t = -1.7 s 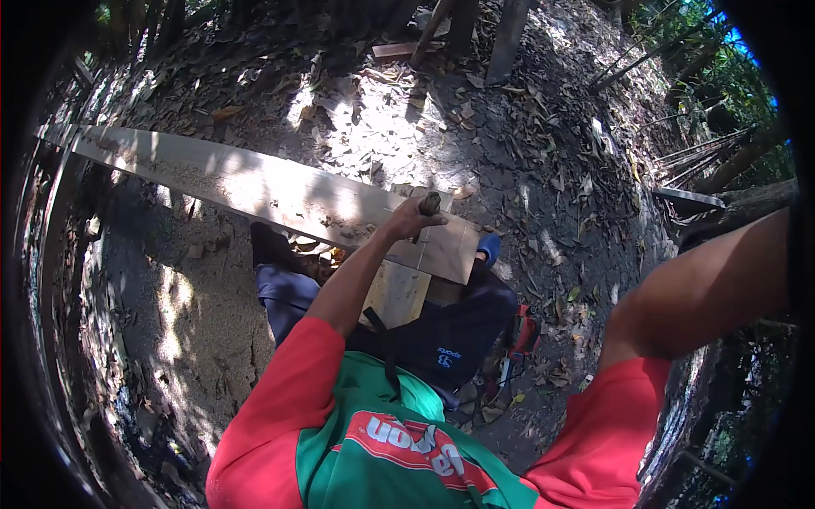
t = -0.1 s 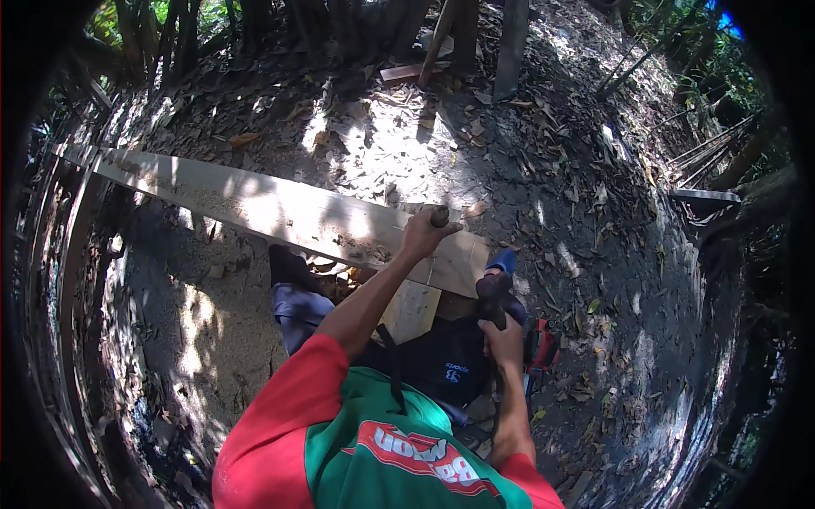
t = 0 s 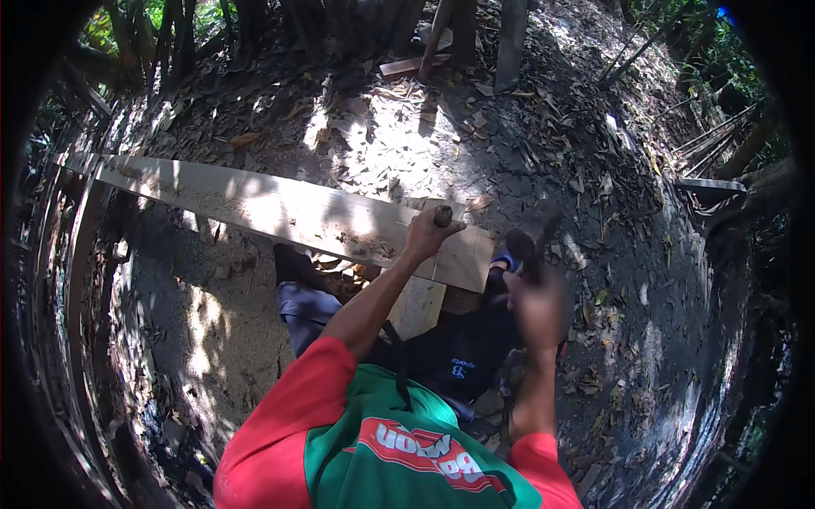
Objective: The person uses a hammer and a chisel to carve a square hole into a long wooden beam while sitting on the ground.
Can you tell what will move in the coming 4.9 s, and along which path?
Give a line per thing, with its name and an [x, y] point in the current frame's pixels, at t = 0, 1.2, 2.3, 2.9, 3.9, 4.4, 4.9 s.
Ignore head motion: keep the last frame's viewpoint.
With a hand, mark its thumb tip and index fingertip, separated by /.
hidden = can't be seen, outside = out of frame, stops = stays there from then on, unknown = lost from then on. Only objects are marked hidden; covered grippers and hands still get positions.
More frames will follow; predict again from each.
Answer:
wood chisel with a round handle: [441, 220] [455, 225] [391, 237] [422, 204] [423, 222] [430, 215] [434, 216]
steel hammer with a wooden handle: [532, 261] hidden [488, 327] [489, 326] [497, 229] [619, 197] [765, 120]
left hand: [462, 228]/[445, 225] [468, 237]/[453, 233] [395, 227]/[391, 233] [448, 187]/[436, 183] [444, 228]/[437, 226] [455, 219]/[441, 219] [453, 226]/[441, 223]

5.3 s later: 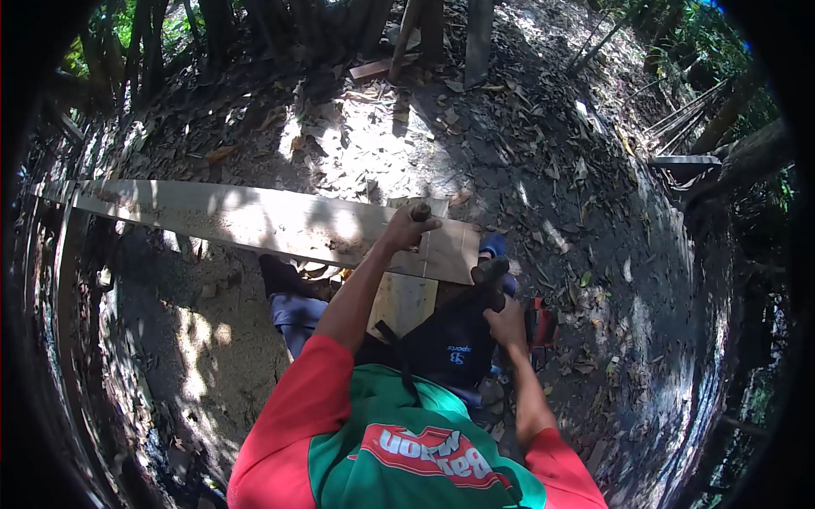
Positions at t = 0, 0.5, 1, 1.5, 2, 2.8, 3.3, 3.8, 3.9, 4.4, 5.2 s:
wood chisel with a round handle: [419, 218] [403, 221] [419, 211] [424, 220] [417, 218] [418, 216] [435, 215] [426, 213] [425, 216] [418, 271] [404, 205]
steel hammer with a wooden handle: [494, 288] [501, 298] [500, 295] [494, 305] [575, 223] [629, 170] [539, 266] [491, 308] [488, 318] [500, 303] [503, 273]
left hand: [440, 223]/[429, 224] [420, 222]/[402, 217] [425, 210]/[423, 204] [429, 226]/[433, 215] [424, 226]/[429, 214] [443, 221]/[428, 219] [450, 226]/[438, 225] [451, 215]/[439, 218] [449, 217]/[437, 222] [435, 287]/[423, 285] [413, 168]/[407, 178]
right hand: [485, 308]/[491, 303] [471, 329]/[479, 330] [468, 325]/[475, 329] [469, 329]/[477, 332] [498, 258]/[512, 241] [592, 177]/[603, 178] unknown

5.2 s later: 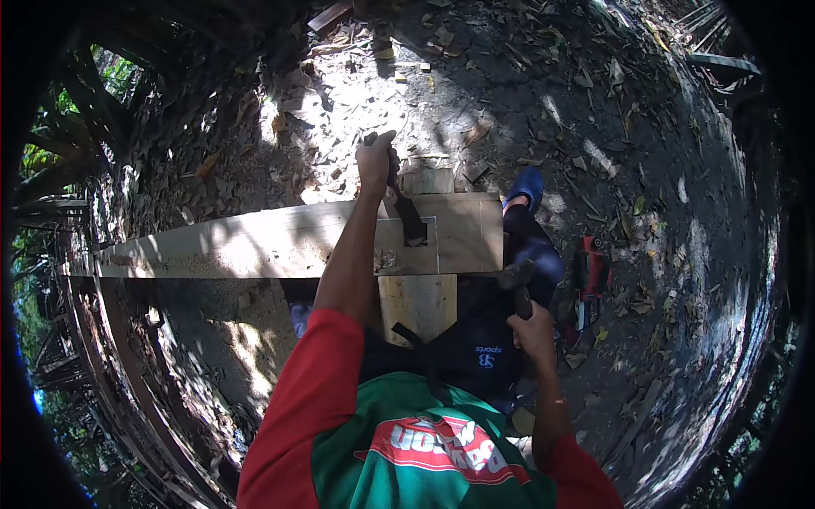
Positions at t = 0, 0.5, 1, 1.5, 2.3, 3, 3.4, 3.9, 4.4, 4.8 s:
wood chisel with a round handle: [393, 188] [306, 215] [320, 347] [316, 345] [314, 344] [316, 343] [316, 346] [318, 358] [317, 351] [316, 351]
steel hammer with a wooden handle: [521, 293] [462, 306] [428, 345] stops
left hand: [392, 138]/[387, 153] [334, 206]/[321, 218] [335, 338]/[328, 348] [328, 332]/[321, 347] [324, 330]/[319, 344] stops
right hand: [511, 324]/[516, 324] [467, 325]/[481, 309] [421, 242]/[426, 230] [429, 232]/[421, 225] [428, 236]/[430, 232] [426, 236]/[430, 220] [405, 239]/[408, 229] [375, 255]/[380, 249] [435, 235]/[437, 228] [436, 247]/[437, 240]

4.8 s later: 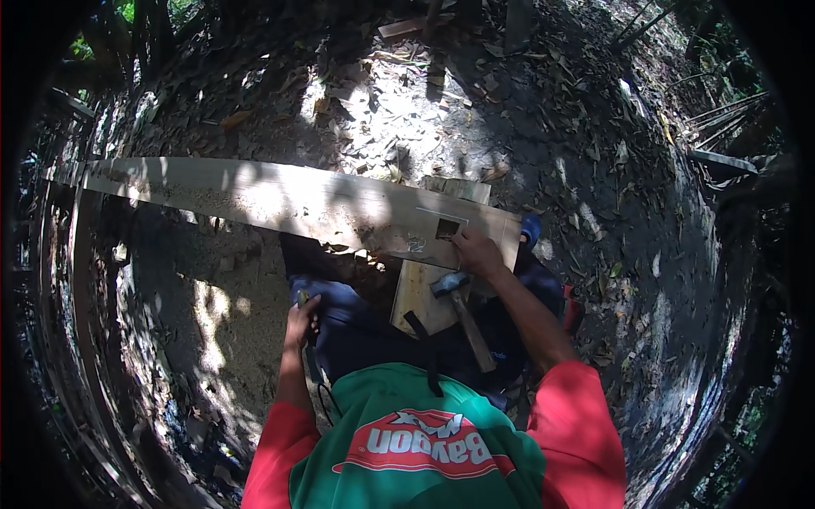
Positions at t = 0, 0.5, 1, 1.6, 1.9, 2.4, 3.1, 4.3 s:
right hand: [457, 248]/[459, 243] [457, 232]/[456, 225] [445, 238]/[448, 236] [449, 238]/[449, 235] [450, 236]/[448, 235] [443, 237]/[444, 236] [460, 225]/[465, 222] [450, 215]/[452, 221]

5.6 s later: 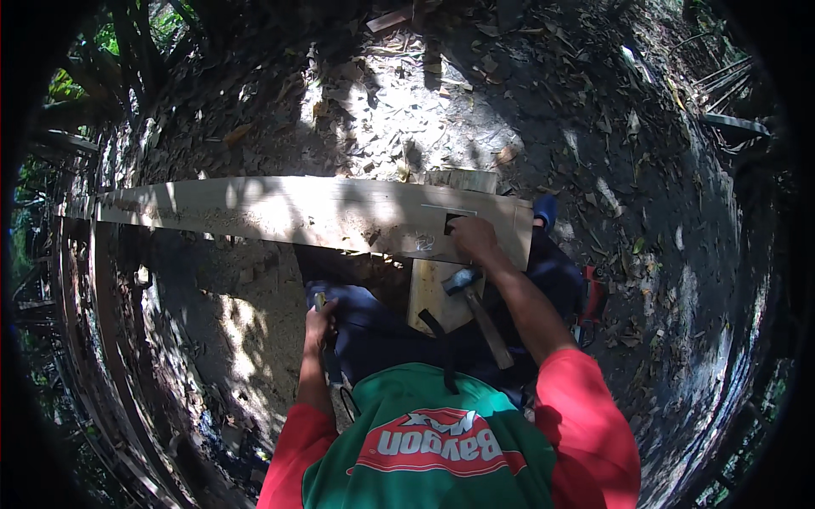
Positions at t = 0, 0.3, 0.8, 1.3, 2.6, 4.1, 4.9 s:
right hand: [456, 233]/[455, 230] [457, 229]/[456, 223] [462, 232]/[450, 225] [458, 228]/[452, 226] [465, 229]/[469, 229] [482, 188]/[477, 192] [452, 236]/[451, 236]

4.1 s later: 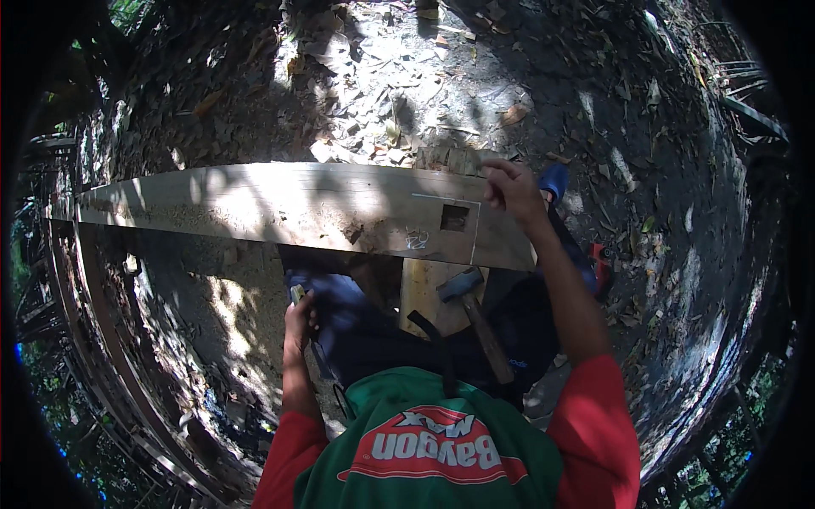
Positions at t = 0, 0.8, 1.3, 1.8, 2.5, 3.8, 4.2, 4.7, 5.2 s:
wood chisel with a round handle: [304, 316] [305, 313] [305, 312] [304, 314] [368, 224] [517, 220] [518, 225] [512, 221] [509, 223]
steel hammer with a wooden handle: [478, 318] [478, 318] [478, 318] [478, 318] [467, 312] [572, 380] [713, 438] [589, 304] hidden
left hand: [310, 292]/[311, 304] [311, 291]/[311, 305] [312, 289]/[311, 299] [312, 292]/[312, 304] [322, 168]/[353, 175] [545, 234]/[545, 209] [537, 242]/[542, 224] [538, 238]/[534, 222] [539, 235]/[535, 221]
right hand: [486, 174]/[479, 176] [448, 223]/[446, 220] [449, 214]/[452, 212] [517, 193]/[513, 187] [448, 301]/[466, 285] [569, 357]/[573, 338] [726, 426]/[739, 412] [566, 297]/[572, 295] unknown

